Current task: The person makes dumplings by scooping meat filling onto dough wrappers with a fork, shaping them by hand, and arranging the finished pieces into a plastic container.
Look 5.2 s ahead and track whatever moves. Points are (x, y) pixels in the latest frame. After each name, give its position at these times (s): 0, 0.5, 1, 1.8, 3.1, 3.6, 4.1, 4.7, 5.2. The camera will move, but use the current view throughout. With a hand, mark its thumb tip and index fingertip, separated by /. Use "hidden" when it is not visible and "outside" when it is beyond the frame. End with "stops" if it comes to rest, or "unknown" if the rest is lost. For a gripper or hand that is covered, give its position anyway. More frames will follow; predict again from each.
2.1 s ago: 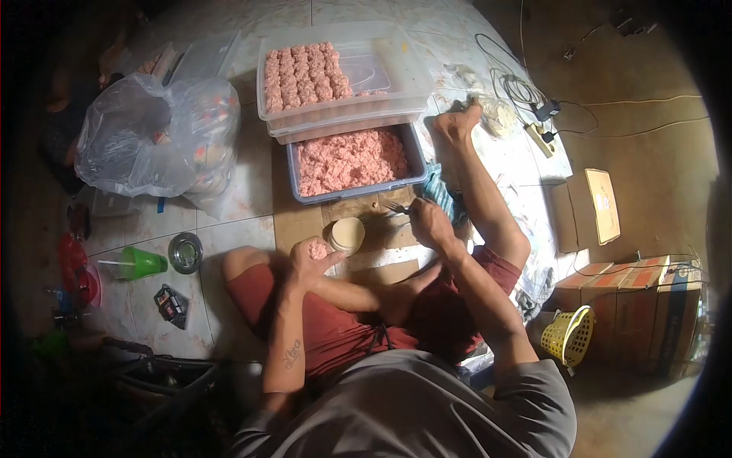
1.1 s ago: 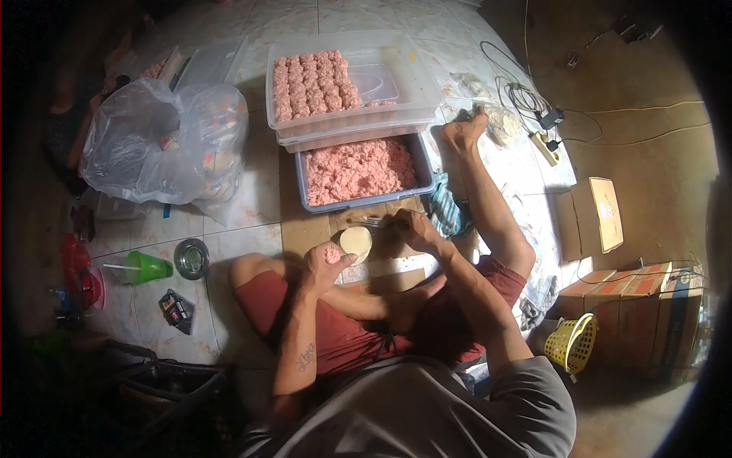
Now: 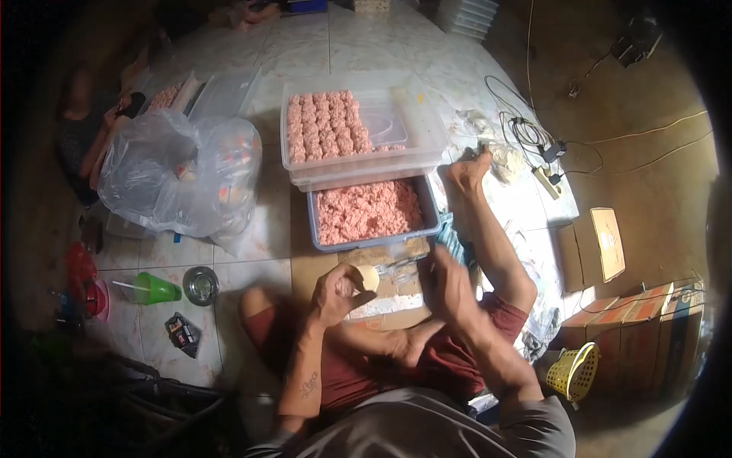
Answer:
metal fork: (416, 255) (419, 230) (420, 209) (423, 226) (327, 228) (370, 217) (370, 277) (365, 302) (331, 225)
open-topped meat dumpling: (344, 286) (387, 235) (400, 144) (400, 144) hidden hidden hidden hidden hidden
round dough wrapper with meat filling: hidden hidden hidden hidden (362, 277) (355, 252) (340, 271) (338, 288) (354, 295)
left hand: (373, 296)/(363, 277) (351, 263)/(342, 233) (296, 243)/(300, 252) (343, 272)/(338, 275) (377, 278)/(368, 272) (335, 244)/(358, 233) (295, 249)/(347, 231) (299, 270)/(346, 259) (322, 272)/(359, 275)
right hand: (426, 265)/(422, 258) (384, 244)/(381, 232) (414, 132)/(415, 132) (437, 221)/(444, 210) (343, 215)/(350, 218) (391, 222)/(387, 220) (391, 287)/(386, 283) (387, 302)/(380, 297) (352, 219)/(352, 218)

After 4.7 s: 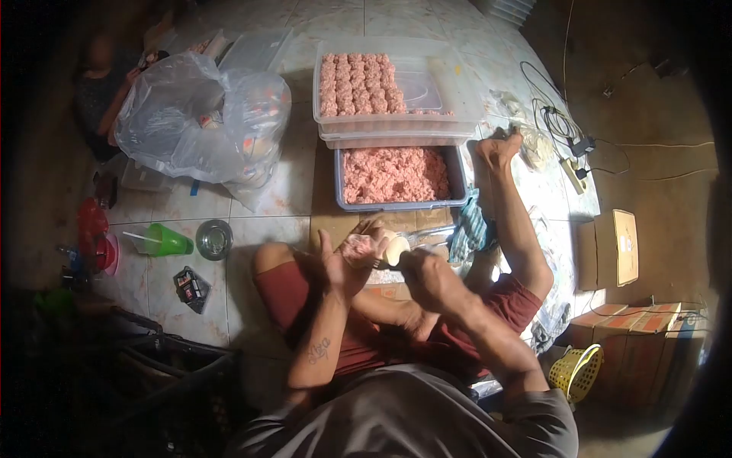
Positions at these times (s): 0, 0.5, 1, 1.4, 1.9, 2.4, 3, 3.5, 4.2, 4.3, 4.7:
metal fork: (387, 264) (359, 183) (394, 250) (395, 265) (417, 242) (419, 218) (416, 251) (418, 253) (407, 252) (414, 262) (406, 259)
round dough wrapper with meat filling: (358, 250) (373, 259) (368, 247) (376, 248) (379, 254) (374, 247) (365, 241) (365, 232) (378, 235) (381, 250) (385, 243)
left hand: (320, 227)/(370, 220) (343, 232)/(380, 239) (325, 222)/(384, 221) (330, 229)/(377, 223) (347, 225)/(394, 232) (387, 255)/(390, 238) (391, 250)/(374, 233) (398, 247)/(378, 228) (410, 245)/(390, 236) (403, 270)/(391, 249) (419, 253)/(393, 239)
right hand: (409, 267)/(402, 262) (381, 179)/(380, 178) (418, 256)/(416, 250) (413, 275)/(411, 274) (418, 254)/(422, 253) (423, 232)/(417, 228) (422, 264)/(416, 265) (421, 268)/(415, 266) (412, 268)/(408, 261) (422, 276)/(418, 273) (409, 278)/(403, 271)

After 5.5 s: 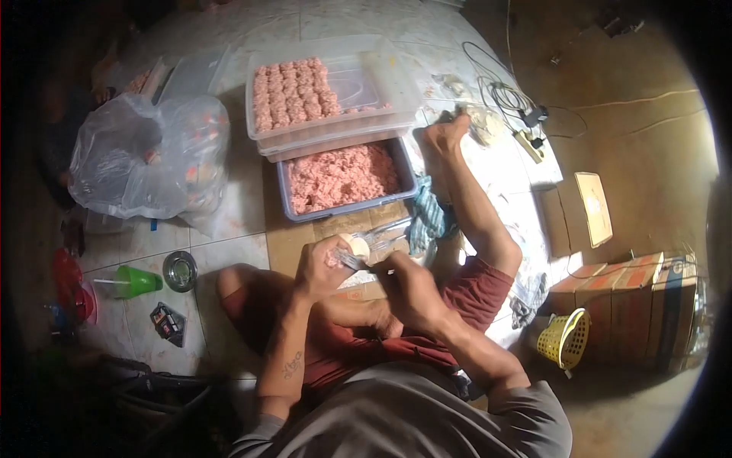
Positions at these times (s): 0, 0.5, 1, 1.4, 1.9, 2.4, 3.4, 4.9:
metal fork: (361, 266) (367, 266) (366, 262) (366, 262) (369, 261) (363, 216) (352, 189) (333, 192)
round dough wrapper with meat filling: (335, 259) (343, 256) (339, 257) (343, 255) (340, 256) (341, 235) (401, 109) (401, 105)
left hand: (362, 265)/(349, 255) (367, 262)/(354, 251) (361, 265)/(347, 253) (362, 259)/(347, 246) (362, 259)/(352, 247) (356, 250)/(350, 221) (253, 217)/(253, 216) (340, 261)/(338, 241)
right hand: (386, 275)/(383, 268) (391, 271)/(392, 266) (384, 272)/(384, 268) (384, 275)/(382, 270) (389, 265)/(389, 266) (372, 211)/(372, 196) (404, 100)/(401, 110) (326, 195)/(337, 194)

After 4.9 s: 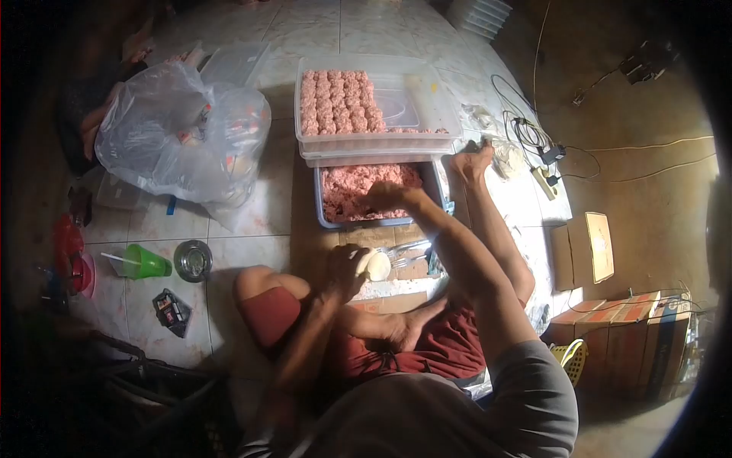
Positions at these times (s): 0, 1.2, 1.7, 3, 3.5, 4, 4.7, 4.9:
metal fork: (365, 205) (396, 190) (377, 206) (379, 221) (408, 203) (408, 215) (392, 247) (385, 257)
round dough wrapper with meat filling: hidden (376, 269) (369, 274) (355, 230) (357, 226) (355, 232) (366, 242) (358, 248)
left hand: (365, 272)/(367, 252) (381, 265)/(376, 254) (371, 269)/(377, 259) (330, 206)/(360, 195) (339, 201)/(366, 196) (322, 204)/(364, 197) (332, 208)/(381, 209) (321, 214)/(366, 208)
right hand: (360, 207)/(369, 207) (409, 179)/(409, 183) (390, 200)/(393, 199) (410, 242)/(411, 233) (430, 218)/(429, 212) (429, 233)/(424, 219) (418, 264)/(408, 252) (412, 275)/(400, 265)

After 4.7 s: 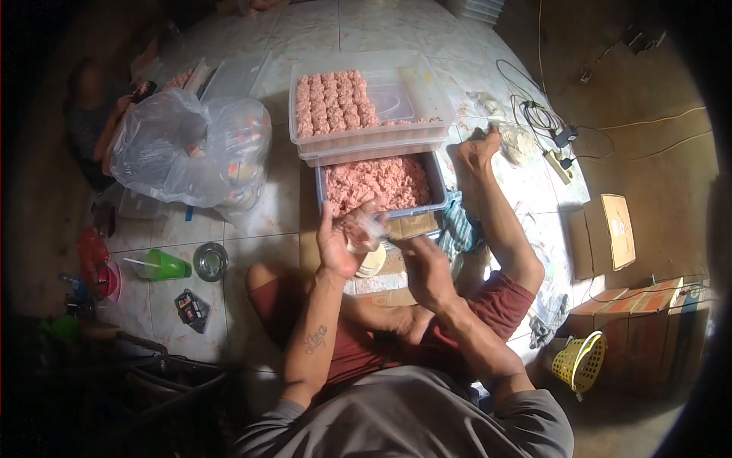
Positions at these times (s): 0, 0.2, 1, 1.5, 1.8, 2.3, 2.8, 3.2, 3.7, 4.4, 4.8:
metal fork: (385, 238) (381, 249) (377, 273) (385, 253) (396, 241) (399, 254) (396, 269) (408, 263) (417, 265) (408, 272) (393, 272)
round dough wrapper with meat filling: (359, 235) (353, 241) (354, 251) (357, 251) (377, 259) (358, 246) (356, 247) (358, 254) (362, 246) (368, 256) (373, 258)
left hand: (324, 204)/(373, 202) (315, 210)/(359, 202) (319, 229)/(358, 219) (328, 229)/(365, 226) (345, 232)/(367, 220) (384, 252)/(374, 245) (385, 247)/(369, 236) (390, 266)/(369, 244) (393, 262)/(369, 241) (389, 274)/(376, 254) (397, 269)/(381, 253)
right hand: (410, 254)/(399, 242) (406, 265)/(394, 256) (404, 285)/(388, 273) (415, 267)/(403, 253) (385, 257)/(381, 255) (403, 267)/(394, 265) (399, 280)/(389, 278) (414, 279)/(404, 278) (422, 284)/(414, 278) (414, 288)/(404, 286) (396, 286)/(392, 283)

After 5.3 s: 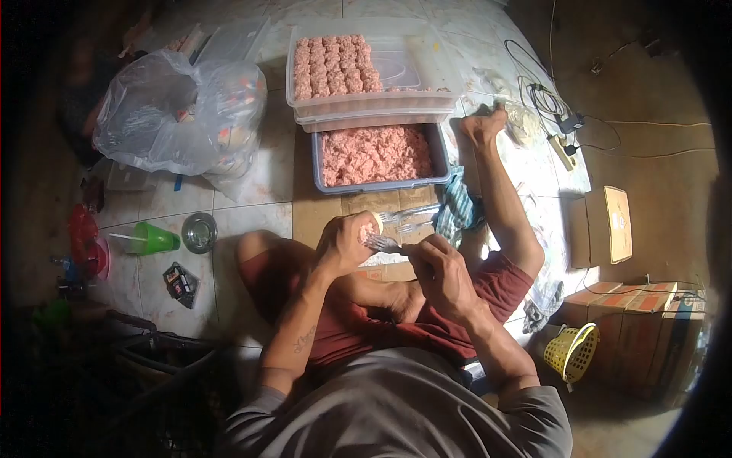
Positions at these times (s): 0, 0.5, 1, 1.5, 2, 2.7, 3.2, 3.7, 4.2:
metal fork: (391, 247) (407, 206) (411, 234) (396, 249) (401, 246) (408, 236) (410, 244) (409, 186) (394, 246)
round dough wrapper with meat filling: (367, 234) (358, 245) (384, 231) (378, 240) (376, 241) (374, 238) (364, 234) (375, 248) (375, 239)
left hand: (383, 240)/(372, 229) (381, 273)/(378, 245) (401, 250)/(384, 241) (401, 249)/(388, 231) (400, 250)/(386, 236) (392, 244)/(381, 233) (390, 251)/(379, 231) (397, 267)/(387, 241) (395, 246)/(381, 237)
right hand: (420, 259)/(408, 245) (411, 220)/(411, 219) (438, 253)/(432, 246) (419, 264)/(420, 263) (425, 256)/(424, 254) (431, 249)/(432, 249) (437, 259)/(436, 256) (419, 204)/(417, 204) (426, 260)/(419, 253)

